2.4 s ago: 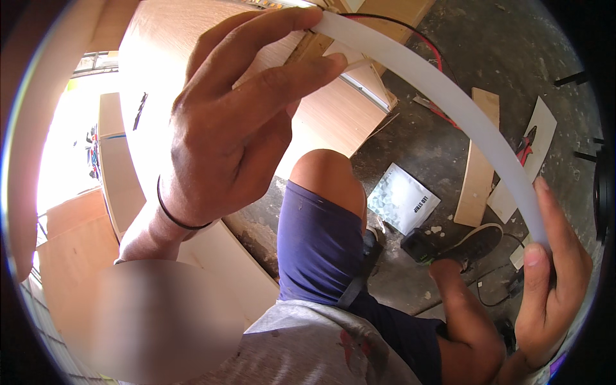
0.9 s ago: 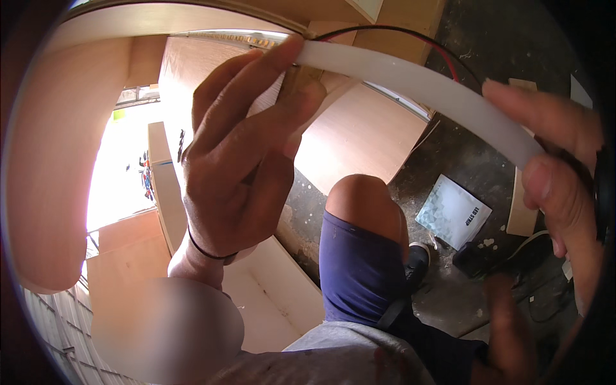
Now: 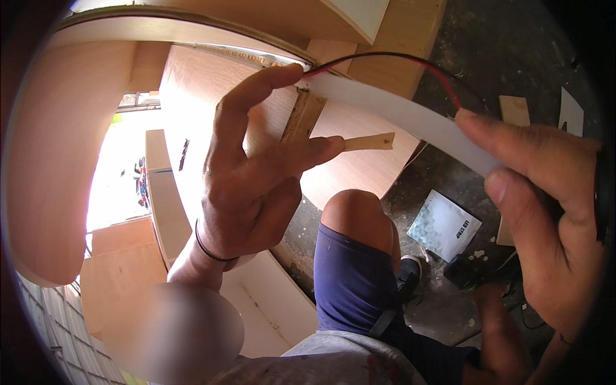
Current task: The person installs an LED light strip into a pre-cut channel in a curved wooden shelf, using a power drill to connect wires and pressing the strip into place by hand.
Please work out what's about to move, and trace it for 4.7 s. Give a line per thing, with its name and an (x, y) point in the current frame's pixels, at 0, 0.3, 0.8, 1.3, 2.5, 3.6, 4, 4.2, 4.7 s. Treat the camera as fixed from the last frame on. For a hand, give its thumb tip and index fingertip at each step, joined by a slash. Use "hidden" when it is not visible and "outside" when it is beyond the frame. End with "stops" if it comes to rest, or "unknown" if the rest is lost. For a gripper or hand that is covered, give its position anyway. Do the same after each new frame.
long white plastic LED diffuser strip: (424, 123) (420, 118) (422, 113) (421, 120) (415, 120) (404, 124) (363, 113) (360, 114) (350, 114)
left hand: (296, 154)/(322, 141) (298, 153)/(323, 143) (301, 152)/(322, 138) (309, 147)/(321, 136) (299, 152)/(321, 136) (295, 155)/(332, 137) (301, 171)/(342, 141) (303, 174)/(342, 144) (300, 177)/(338, 149)
right hand: (503, 184)/(485, 126) (505, 183)/(486, 125) (495, 173)/(475, 120) (497, 173)/(474, 121) (496, 182)/(470, 132) (480, 177)/(452, 123) (415, 132)/(390, 102) (407, 128)/(380, 98) (398, 127)/(377, 99)

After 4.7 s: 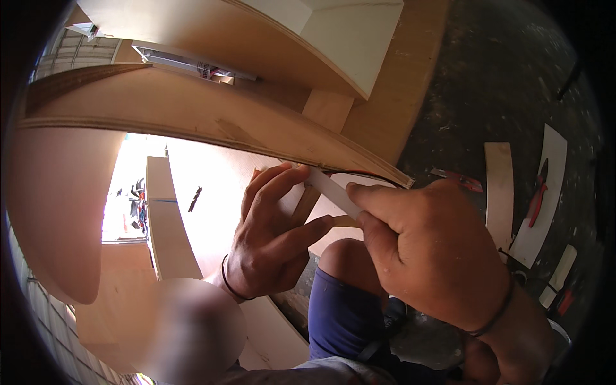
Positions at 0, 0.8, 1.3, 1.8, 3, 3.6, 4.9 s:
long white plastic LED diffuser strip: (340, 197) (323, 203) (323, 203) (336, 195) (332, 186) (339, 188) (345, 183)
thin wood-coloured edge banding strip: (343, 221) (317, 228) (319, 226) (334, 220) (340, 213) (344, 217) (345, 209)
left hand: (300, 237)/(330, 221) (287, 238)/(309, 216) (284, 235)/(309, 215) (289, 240)/(321, 220) (291, 236)/(327, 213) (296, 237)/(327, 215) (290, 218)/(324, 210)
right hand: (370, 215)/(358, 193) (355, 220)/(366, 223) (348, 219)/(346, 210) (360, 201)/(345, 195) (345, 186)/(347, 210) (355, 194)/(356, 211) (356, 189)/(364, 207)

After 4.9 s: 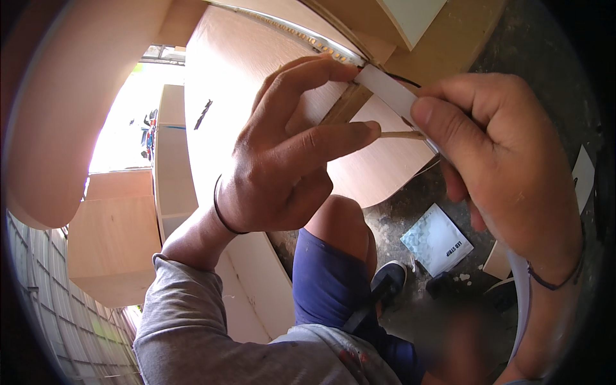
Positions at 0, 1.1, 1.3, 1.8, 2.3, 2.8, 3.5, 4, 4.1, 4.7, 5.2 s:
long white plastic LED diffuser strip: (399, 99) (402, 96) (401, 97) (400, 94) (399, 97) (379, 85) (382, 82) (371, 90) (370, 90) (366, 96) (414, 198)
thin wood-coloured edge banding strip: (391, 135) (393, 135) (392, 135) (391, 133) (393, 136) (391, 131) (394, 128) (372, 140) (368, 142) (364, 143) (363, 139)
left hand: (316, 134)/(365, 127) (328, 132)/(365, 129) (328, 132)/(366, 128) (328, 131)/(365, 127) (326, 133)/(362, 128) (332, 134)/(365, 129) (322, 130)/(360, 125) (310, 151)/(357, 129) (308, 154)/(355, 129) (315, 157)/(356, 127) (288, 158)/(332, 130)
right hand: (416, 106)/(416, 136) (430, 100)/(440, 103) (426, 105)/(438, 104) (423, 96)/(429, 105) (416, 85)/(421, 94) (407, 88)/(417, 96) (390, 73)/(390, 98) (388, 91)/(410, 136) (396, 76)/(414, 128) (378, 97)/(413, 137) (475, 241)/(447, 240)

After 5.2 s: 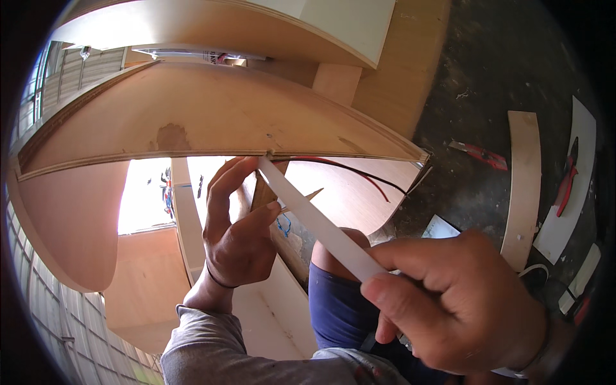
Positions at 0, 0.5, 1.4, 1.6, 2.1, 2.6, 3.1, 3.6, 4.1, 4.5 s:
long white plastic LED diffuser strip: (342, 247) (324, 239) (383, 217) (375, 210) (405, 184) (401, 157) (423, 148) (410, 147) (404, 202) (394, 217)
thin wood-coloured edge banding strip: (310, 196) (302, 191) (308, 197) (312, 203) (321, 202) hidden hidden hidden (324, 210) (318, 206)
left hand: (257, 224)/(273, 203) (247, 215)/(266, 195) (274, 218)/(282, 199) (278, 212)/(286, 205) (308, 231)/(296, 208) (328, 235)/(313, 216) (329, 237)/(318, 218) (326, 228)/(313, 222) (304, 223)/(299, 208) (285, 231)/(286, 208)
right hand: (368, 290)/(359, 284) (339, 265)/(360, 274) (440, 277)/(412, 223) (434, 252)/(403, 202) (441, 227)/(402, 168) (456, 228)/(395, 164) (478, 238)/(416, 160) (449, 230)/(420, 145) (415, 235)/(390, 152) (392, 255)/(386, 155)

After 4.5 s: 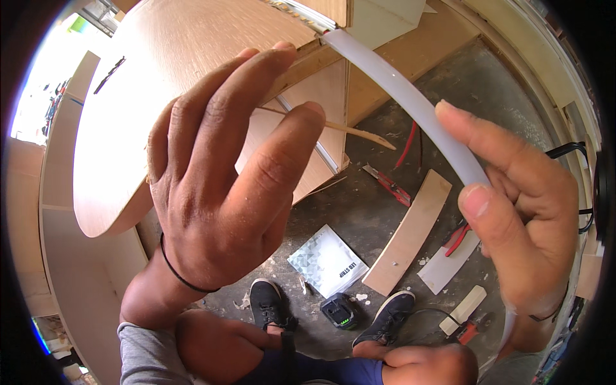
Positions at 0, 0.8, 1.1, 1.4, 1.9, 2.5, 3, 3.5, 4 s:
long white plastic LED diffuser strip: (462, 160) (461, 159) (460, 165) (458, 143) (457, 141) (442, 160) (461, 222) (458, 188) (437, 158)
thin wood-coloured edge banding strip: (339, 127) (339, 126) (340, 126) (344, 126) (354, 125) (333, 124) (319, 132) stops
left hand: (231, 155)/(305, 104) (232, 151)/(297, 101) (225, 160)/(289, 100) (225, 160)/(294, 98) (227, 154)/(304, 97) (237, 160)/(305, 101) (233, 169)/(292, 110) (236, 168)/(291, 111) (238, 170)/(299, 106)
right hand: (479, 186)/(456, 113) (490, 139)/(451, 110) (420, 62)/(400, 77) (378, 48)/(383, 101) (378, 50)/(390, 99) (353, 49)/(357, 99) (357, 65)/(374, 118) (362, 37)/(363, 98) (336, 23)/(358, 98)

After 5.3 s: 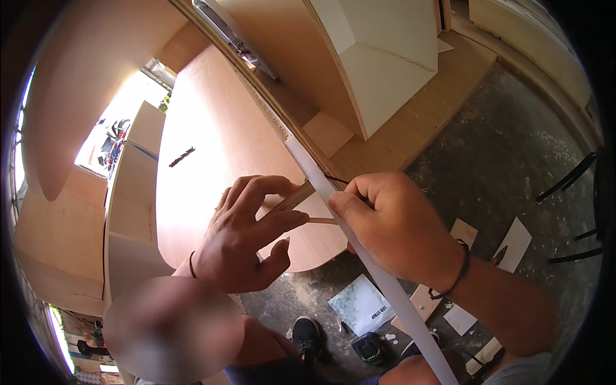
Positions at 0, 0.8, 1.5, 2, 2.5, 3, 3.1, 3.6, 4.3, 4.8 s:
long white plastic LED diffuser strip: (380, 274) (368, 236) (366, 218) (349, 195) (337, 182) (343, 203) (379, 242) (378, 243) (330, 190) (323, 184)
thin wood-coloured edge banding strip: (318, 220) (321, 216) (339, 220) (315, 216) (315, 216) (315, 216) (315, 216) (325, 221) (295, 210) (295, 210)
left hand: (273, 242)/(302, 216) (294, 232)/(310, 215) (300, 237)/(321, 216) (281, 192)/(300, 166) (280, 151)/(281, 114) (294, 186)/(303, 147) (299, 186)/(307, 148) (288, 178)/(305, 155) (284, 178)/(302, 154) (280, 183)/(299, 158)
right hand: (336, 195)/(348, 219) (378, 248)/(384, 255) (389, 249)/(391, 252) (365, 215)/(373, 226) (350, 200)/(360, 215) (351, 234)/(355, 203) (290, 276)/(295, 245) (335, 228)/(352, 216) (339, 198)/(345, 166) (333, 209)/(338, 196)

